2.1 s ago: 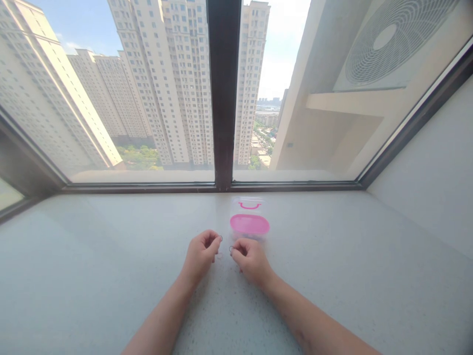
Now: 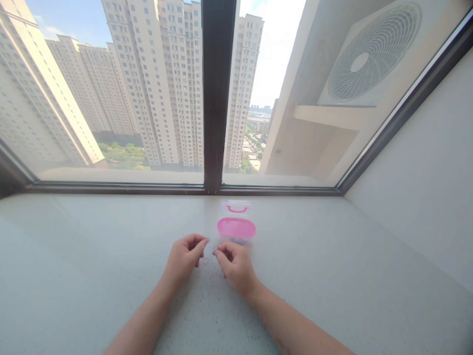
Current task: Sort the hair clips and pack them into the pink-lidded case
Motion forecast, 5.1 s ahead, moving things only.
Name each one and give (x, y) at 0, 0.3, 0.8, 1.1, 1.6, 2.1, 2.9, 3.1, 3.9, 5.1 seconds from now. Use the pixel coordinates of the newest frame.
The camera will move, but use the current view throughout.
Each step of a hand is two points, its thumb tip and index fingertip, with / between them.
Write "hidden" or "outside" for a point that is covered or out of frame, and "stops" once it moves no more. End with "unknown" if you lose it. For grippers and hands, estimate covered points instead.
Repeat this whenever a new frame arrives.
right hand: (217, 251)/(217, 260) (217, 248)/(217, 256) (216, 249)/(216, 256) (217, 250)/(215, 255) (220, 247)/(212, 249) (219, 246)/(211, 246) (216, 246)/(214, 253) stops

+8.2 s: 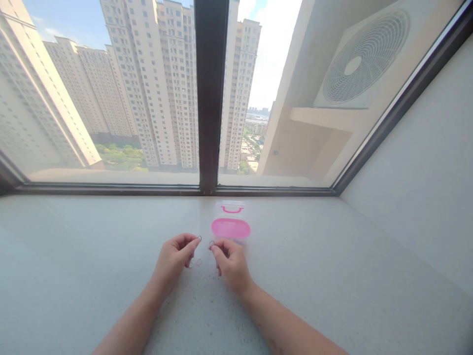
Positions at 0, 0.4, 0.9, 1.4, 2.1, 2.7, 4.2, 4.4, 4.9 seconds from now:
small dark hair tie: (200, 239) (201, 239) (200, 238) (201, 239) (206, 243) (209, 248) stops
left hand: (201, 239)/(200, 245) (202, 239)/(200, 245) (202, 239)/(200, 245) (202, 239)/(200, 245) (206, 244)/(205, 248) (210, 251)/(209, 253) stops

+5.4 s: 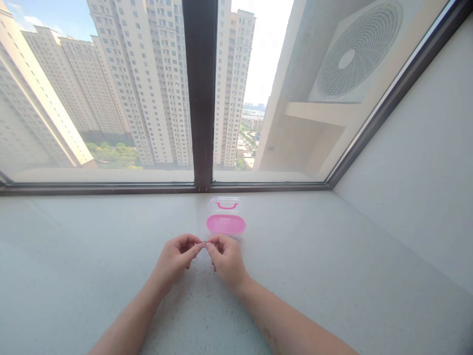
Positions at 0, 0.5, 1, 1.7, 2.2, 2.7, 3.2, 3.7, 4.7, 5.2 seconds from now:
small dark hair tie: (204, 244) (203, 244) (202, 244) (202, 244) (203, 244) (204, 245) hidden hidden (242, 215) (235, 219)
small dark hair tie: (205, 244) (203, 244) (203, 244) (203, 244) (204, 244) (204, 245) hidden hidden (242, 215) (235, 219)
left hand: (204, 244)/(202, 248) (204, 244)/(202, 249) (203, 243)/(202, 249) (203, 246)/(201, 251) (204, 244)/(203, 250) (205, 248)/(206, 239) (206, 248)/(210, 246) (204, 249)/(209, 246) (197, 240)/(198, 231) (194, 238)/(194, 231)
right hand: (208, 244)/(206, 249) (206, 245)/(205, 250) (205, 246)/(205, 249) (204, 247)/(204, 250) (205, 247)/(205, 250) (206, 246)/(206, 250) (206, 246)/(206, 252) (205, 246)/(205, 251) (244, 215)/(245, 220) (239, 220)/(237, 223)

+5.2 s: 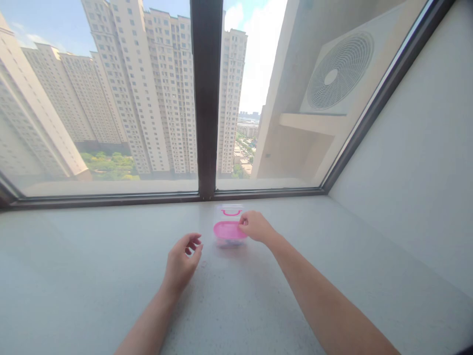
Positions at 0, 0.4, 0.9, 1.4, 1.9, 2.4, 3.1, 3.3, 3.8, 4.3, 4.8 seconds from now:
small pink hair tie: hidden hidden (206, 264) (205, 266) (216, 262) (211, 257) (210, 254) (209, 253) (213, 253) (213, 250) (215, 249)
left hand: (201, 245)/(201, 238) (199, 243)/(199, 238) (185, 248)/(189, 245) (189, 249)/(196, 243) (189, 244)/(192, 246) (210, 249)/(210, 249) (211, 252)/(211, 257) (211, 251)/(210, 257) (205, 245)/(205, 244) (204, 243)/(204, 246) (203, 241)/(202, 244)
right hand: (242, 227)/(241, 229) (243, 225)/(242, 227) (214, 267)/(210, 260) (208, 268)/(205, 267) (217, 260)/(218, 263) (213, 256)/(213, 258) (211, 254)/(211, 257) (209, 256)/(210, 259) (214, 252)/(214, 255) (215, 249)/(215, 252) (216, 248)/(215, 251)

